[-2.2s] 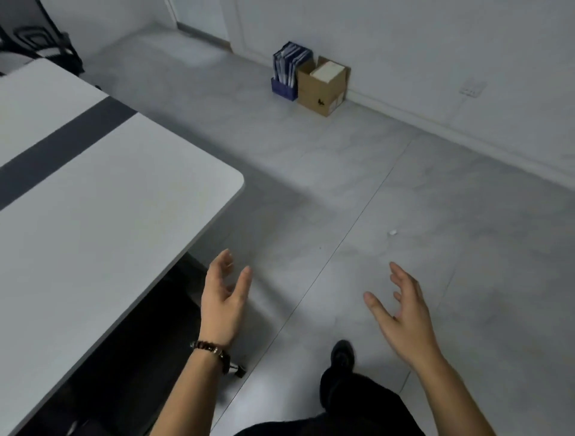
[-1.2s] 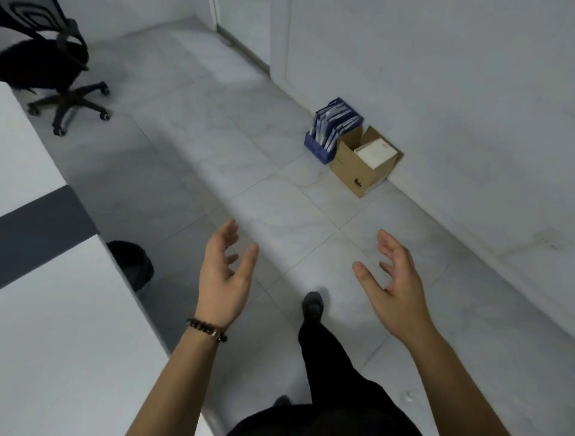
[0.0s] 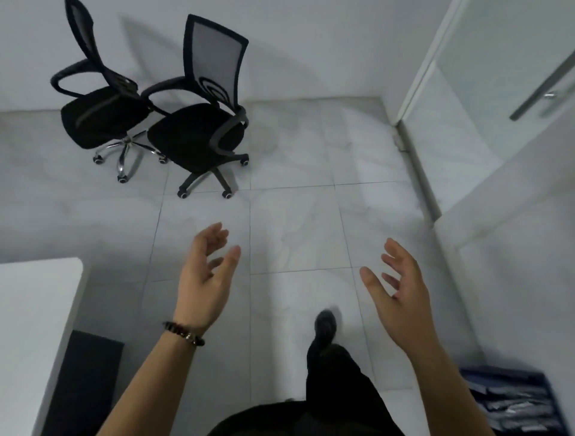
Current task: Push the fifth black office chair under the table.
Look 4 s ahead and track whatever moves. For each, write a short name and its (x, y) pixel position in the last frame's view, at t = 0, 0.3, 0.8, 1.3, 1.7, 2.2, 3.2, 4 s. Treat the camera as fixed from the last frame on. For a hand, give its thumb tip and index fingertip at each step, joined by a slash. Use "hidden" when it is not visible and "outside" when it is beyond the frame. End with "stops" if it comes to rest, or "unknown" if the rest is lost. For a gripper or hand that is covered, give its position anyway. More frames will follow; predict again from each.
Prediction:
black mesh office chair with black base: (199, 132) (199, 132) (199, 132) (199, 132) (205, 124) (202, 134) (136, 198) (66, 262)
left hand: (236, 249)/(223, 225) (267, 137)/(257, 125) (244, 53)/(234, 49) outside (226, 21)/(223, 40) (228, 33)/(224, 46) (149, 93)/(153, 115) (49, 152)/(62, 171)
right hand: (366, 273)/(386, 242) (353, 143)/(366, 130) (294, 34)/(298, 22) outside outside/(201, 1) (214, 25)/(205, 37) (133, 80)/(131, 92) (29, 139)/(32, 149)

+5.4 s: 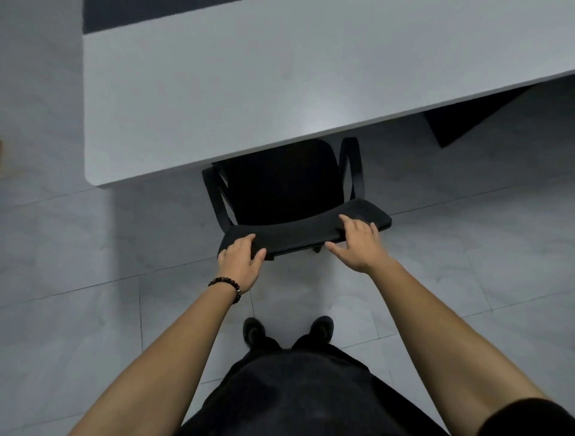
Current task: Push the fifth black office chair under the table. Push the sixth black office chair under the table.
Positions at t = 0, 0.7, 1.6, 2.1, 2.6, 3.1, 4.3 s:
black mesh office chair with black base: (287, 193) (296, 213) stops
black mesh office chair with white tag: outside outside outside outside outside outside (475, 307)
left hand: (263, 247)/(253, 233) (250, 243)/(253, 205) outside outside outside outside outside/(567, 430)
right hand: (327, 238)/(342, 215) (350, 308)/(401, 296) outside outside outside outside outside

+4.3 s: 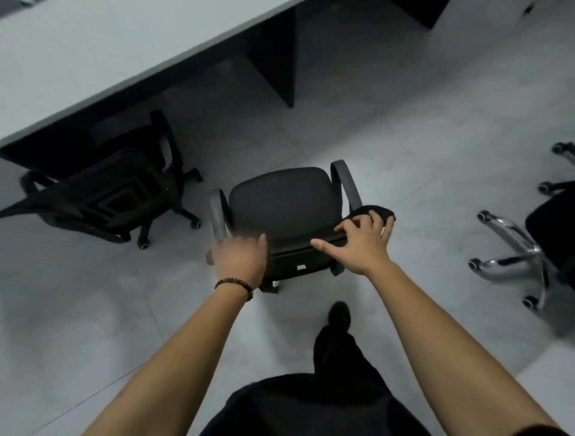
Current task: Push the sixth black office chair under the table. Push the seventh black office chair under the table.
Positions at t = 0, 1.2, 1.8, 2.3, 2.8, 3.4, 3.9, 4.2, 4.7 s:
black mesh office chair with white tag: (287, 216) (267, 67) (256, 50) (249, 57) (337, 79) stops
left hand: (260, 238)/(254, 253) (256, 47)/(249, 67) (237, 34)/(233, 54) (231, 36)/(227, 55) (243, 13)/(227, 9) (376, 5)/outside outside outside outside
right hand: (316, 238)/(337, 233) (292, 30)/(307, 42) (275, 13)/(283, 24) (270, 16)/(278, 25) outside (479, 18)/(498, 15) outside outside outside

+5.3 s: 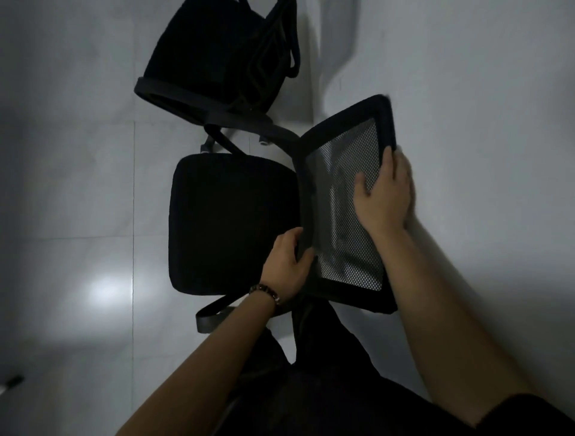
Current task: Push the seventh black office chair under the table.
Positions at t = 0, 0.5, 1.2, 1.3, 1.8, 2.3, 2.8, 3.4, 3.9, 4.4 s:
black mesh office chair with chrome base: (270, 220) (266, 223) (203, 228) (191, 232) (155, 248) (91, 270) outside outside outside outside
left hand: (313, 247)/(301, 226) (297, 285)/(289, 265) (237, 335)/(222, 303) (234, 348)/(212, 308) (174, 357)/(154, 343) (64, 366)/(65, 364) outside outside outside outside
right hand: (361, 172)/(389, 151) (356, 188)/(398, 166) (270, 262)/(289, 226) (257, 263)/(284, 223) (192, 276)/(193, 235) (75, 289)/(88, 251) outside outside outside outside

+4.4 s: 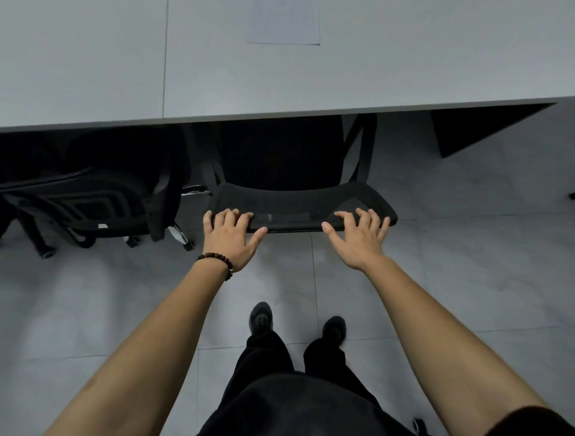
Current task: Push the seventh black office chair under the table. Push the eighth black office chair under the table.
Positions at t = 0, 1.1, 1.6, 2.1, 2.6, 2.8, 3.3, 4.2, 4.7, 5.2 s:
black mesh office chair with chrome base: (286, 173) (287, 169) (304, 176) stops
black mesh office chair with dark base: outside outside outside outside outside outside outside outside (503, 384) (500, 312)
left hand: (263, 227)/(250, 214) (263, 212)/(249, 201) (238, 283)/(227, 246) (392, 385)/(401, 340) outside outside outside outside outside outside
right hand: (327, 225)/(339, 215) (330, 210)/(347, 197) (390, 270)/(419, 238) outside outside outside outside outside outside outside

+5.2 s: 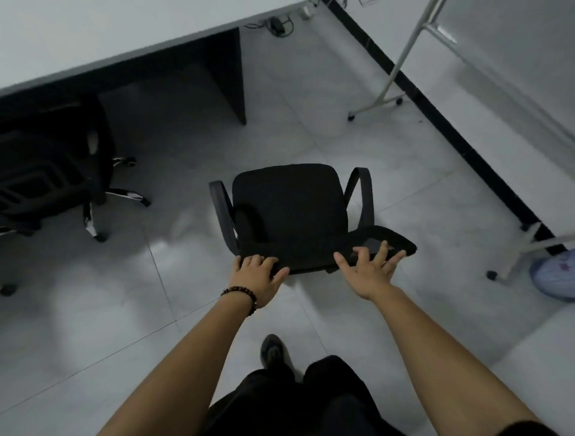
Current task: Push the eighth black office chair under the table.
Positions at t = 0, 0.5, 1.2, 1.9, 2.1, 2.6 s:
black mesh office chair with dark base: (295, 216) (270, 159) (218, 127) (198, 126) (195, 129) (190, 125)
left hand: (285, 267)/(277, 258) (261, 159)/(251, 163) (200, 98)/(191, 107) (147, 82)/(141, 96) (148, 83)/(141, 99) (147, 68)/(140, 86)
right hand: (336, 255)/(354, 250) (301, 149)/(317, 151) (232, 81)/(251, 86) (183, 73)/(206, 79) (182, 73)/(204, 79) (183, 60)/(203, 66)

